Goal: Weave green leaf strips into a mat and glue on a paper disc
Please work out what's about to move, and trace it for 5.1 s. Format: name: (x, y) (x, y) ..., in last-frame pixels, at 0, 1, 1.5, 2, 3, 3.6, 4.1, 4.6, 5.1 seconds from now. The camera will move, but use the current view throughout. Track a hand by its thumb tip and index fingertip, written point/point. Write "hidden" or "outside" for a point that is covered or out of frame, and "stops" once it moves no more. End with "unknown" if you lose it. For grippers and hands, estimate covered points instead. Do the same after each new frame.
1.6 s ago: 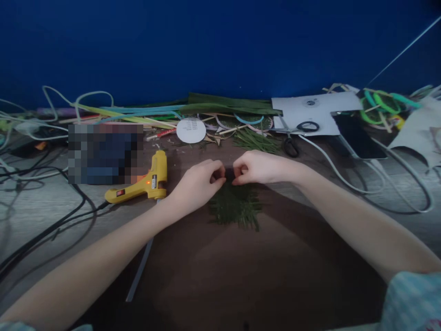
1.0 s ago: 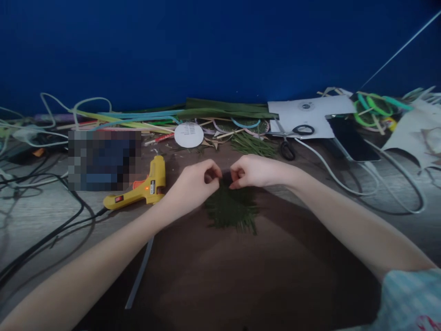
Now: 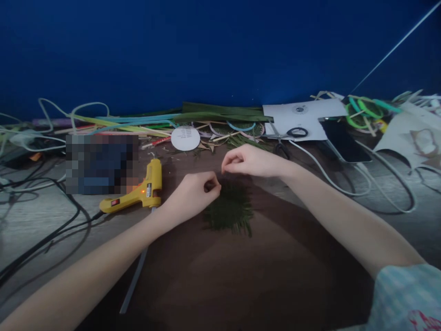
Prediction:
right hand: (226, 172)/(223, 178) (228, 189)/(223, 181) (230, 188)/(224, 182) (231, 185)/(225, 185) (223, 186)/(225, 179) (233, 189)/(236, 186) (233, 187)/(234, 185) (219, 183)/(221, 176) (232, 180)/(228, 180)

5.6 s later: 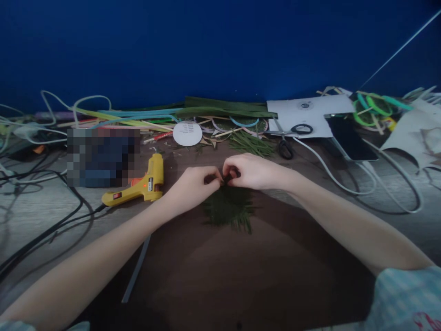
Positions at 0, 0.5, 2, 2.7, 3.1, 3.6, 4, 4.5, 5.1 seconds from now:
right hand: (233, 183)/(229, 178) (232, 181)/(229, 179) (228, 182)/(237, 181) (240, 186)/(250, 188) (240, 186)/(249, 188) (241, 185)/(250, 187) (238, 184)/(248, 187) (227, 173)/(230, 179) (239, 181)/(233, 178)

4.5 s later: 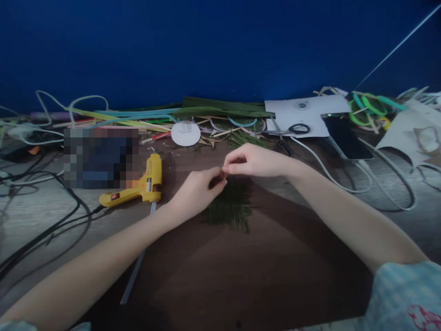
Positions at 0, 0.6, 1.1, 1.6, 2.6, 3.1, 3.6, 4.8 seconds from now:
left hand: (223, 182)/(225, 185) (220, 184)/(223, 188) (219, 184)/(224, 187) (220, 184)/(224, 187) (220, 184)/(224, 187) (220, 184)/(224, 187) (223, 183)/(225, 186) (226, 197)/(228, 181)
right hand: (226, 172)/(229, 179) (238, 180)/(232, 178) (237, 181)/(232, 179) (237, 180)/(232, 179) (238, 182)/(233, 178) (234, 182)/(233, 180) (234, 185)/(235, 184) (237, 186)/(249, 185)

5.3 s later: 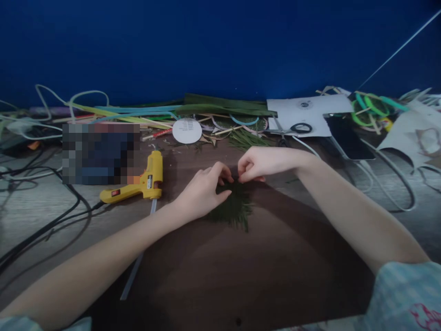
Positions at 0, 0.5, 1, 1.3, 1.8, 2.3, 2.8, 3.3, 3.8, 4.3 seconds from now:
left hand: (228, 193)/(230, 180) (228, 182)/(229, 184) (228, 183)/(228, 185) (227, 183)/(228, 185) (227, 182)/(228, 185) (229, 187)/(233, 186) (224, 185)/(235, 182) stops
right hand: (241, 183)/(247, 184) (242, 178)/(238, 180) (247, 182)/(237, 182) (246, 181)/(239, 181) (246, 181)/(238, 181) (244, 183)/(240, 184) (247, 183)/(240, 185) (241, 180)/(247, 188) (246, 182)/(251, 186) (245, 183)/(254, 185)

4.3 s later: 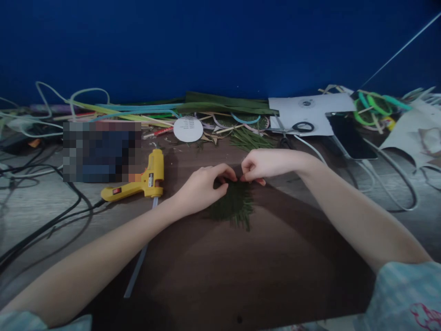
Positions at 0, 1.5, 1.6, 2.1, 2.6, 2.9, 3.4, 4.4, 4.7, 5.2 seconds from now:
left hand: (224, 185)/(236, 181) (230, 180)/(230, 178) stops
right hand: (246, 181)/(255, 184) (247, 181)/(241, 178) (244, 185)/(240, 178) (241, 186)/(242, 178) stops

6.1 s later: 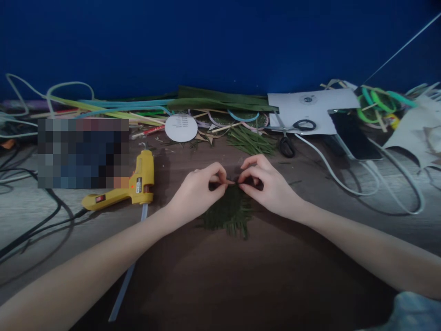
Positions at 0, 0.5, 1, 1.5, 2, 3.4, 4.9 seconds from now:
left hand: (223, 187)/(223, 184) (223, 187)/(223, 184) (223, 187)/(223, 184) (223, 187)/(223, 184) (223, 187)/(223, 184) (222, 189)/(237, 187) (220, 188)/(237, 186)

